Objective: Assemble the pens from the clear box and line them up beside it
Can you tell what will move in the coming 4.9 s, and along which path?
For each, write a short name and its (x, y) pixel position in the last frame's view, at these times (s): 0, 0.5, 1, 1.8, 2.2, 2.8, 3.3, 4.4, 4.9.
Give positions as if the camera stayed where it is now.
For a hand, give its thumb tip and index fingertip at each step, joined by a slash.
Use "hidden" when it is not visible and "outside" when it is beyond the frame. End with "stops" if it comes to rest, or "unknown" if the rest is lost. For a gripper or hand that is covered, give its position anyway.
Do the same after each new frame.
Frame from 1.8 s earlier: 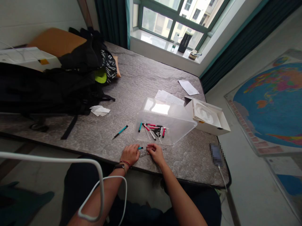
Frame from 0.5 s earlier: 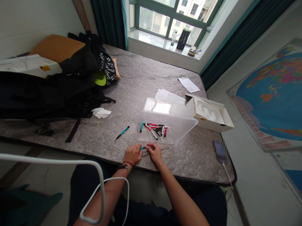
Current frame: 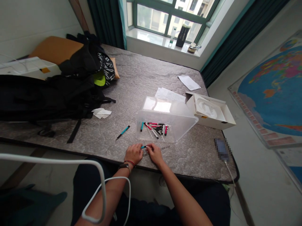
teal pen with black grip: (143, 148) (143, 148) (143, 147) (143, 148) (144, 148) (143, 146) (132, 141) (124, 133) (124, 133)
left hand: (141, 150)/(143, 148) (141, 150)/(142, 148) (141, 150)/(143, 148) (141, 150)/(142, 148) (141, 150)/(142, 148) (142, 150)/(143, 147) (134, 142)/(135, 141) (150, 146)/(153, 141) (149, 134)/(154, 128)
right hand: (148, 147)/(146, 147) (147, 145)/(147, 149) (147, 145)/(147, 150) (148, 146)/(147, 148) (149, 147)/(148, 146) (178, 153)/(179, 148) stops

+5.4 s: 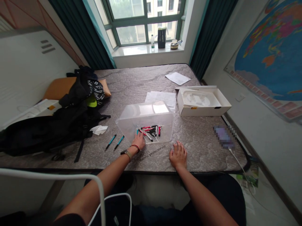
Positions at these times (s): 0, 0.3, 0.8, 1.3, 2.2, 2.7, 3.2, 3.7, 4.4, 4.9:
teal pen barrel: (138, 132) (137, 134) hidden hidden (143, 147) (144, 150) stops
right hand: (173, 151)/(174, 144) (173, 151)/(174, 144) (173, 151)/(174, 145) (173, 151)/(174, 144) (173, 151)/(174, 144) (173, 151)/(173, 144) (173, 151)/(173, 145) (173, 151)/(172, 145) (163, 147)/(160, 145) (162, 132)/(161, 128)

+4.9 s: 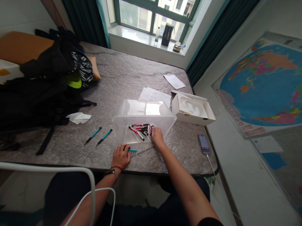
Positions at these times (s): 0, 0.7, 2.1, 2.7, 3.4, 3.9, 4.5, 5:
thin white pen refill: hidden hidden hidden hidden (147, 132) (148, 135) (147, 140) (146, 141)
right hand: (154, 132)/(153, 129) (151, 127)/(151, 127) (152, 127)/(151, 126) (150, 127)/(150, 127) (149, 128)/(149, 129) (150, 139)/(150, 139) (149, 142)/(150, 141) (148, 145)/(149, 145)

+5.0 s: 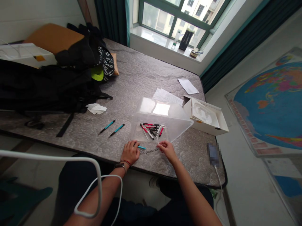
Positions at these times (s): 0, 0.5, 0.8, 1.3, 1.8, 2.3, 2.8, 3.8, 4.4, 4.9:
thin white pen refill: (158, 141) (153, 148) stops
right hand: (159, 145)/(159, 145) (159, 144)/(158, 144) (160, 137)/(159, 135) (161, 132)/(160, 131) (163, 128)/(162, 128) (163, 128)/(162, 127) (163, 127)/(161, 127) (141, 136)/(141, 127) (144, 124)/(144, 126) (144, 124)/(143, 125)

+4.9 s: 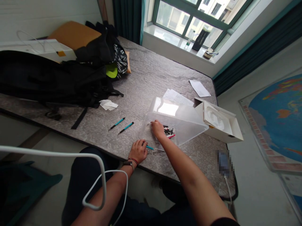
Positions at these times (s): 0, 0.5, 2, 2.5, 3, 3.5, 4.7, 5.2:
right hand: (153, 124)/(152, 125) (154, 125)/(152, 125) (158, 147)/(156, 147) (154, 149)/(153, 144) (156, 139)/(156, 136) (162, 126)/(160, 126) (161, 133)/(160, 133) (155, 144)/(154, 145)

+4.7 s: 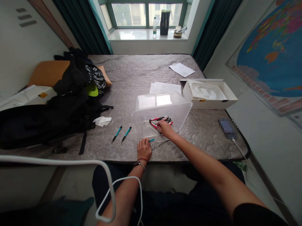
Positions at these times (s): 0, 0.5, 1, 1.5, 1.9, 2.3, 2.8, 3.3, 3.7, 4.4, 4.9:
thin white pen refill: (161, 141) hidden hidden hidden (160, 139) (160, 140) (156, 138) hidden hidden hidden hidden
right hand: (158, 126)/(157, 126) (156, 138)/(155, 139) (154, 139)/(154, 141) (151, 137)/(153, 139) (160, 139)/(160, 139) (163, 140)/(164, 141) (158, 138)/(158, 139) (156, 138)/(156, 135) (156, 137)/(157, 133) (160, 120)/(159, 121) (160, 120)/(160, 121)

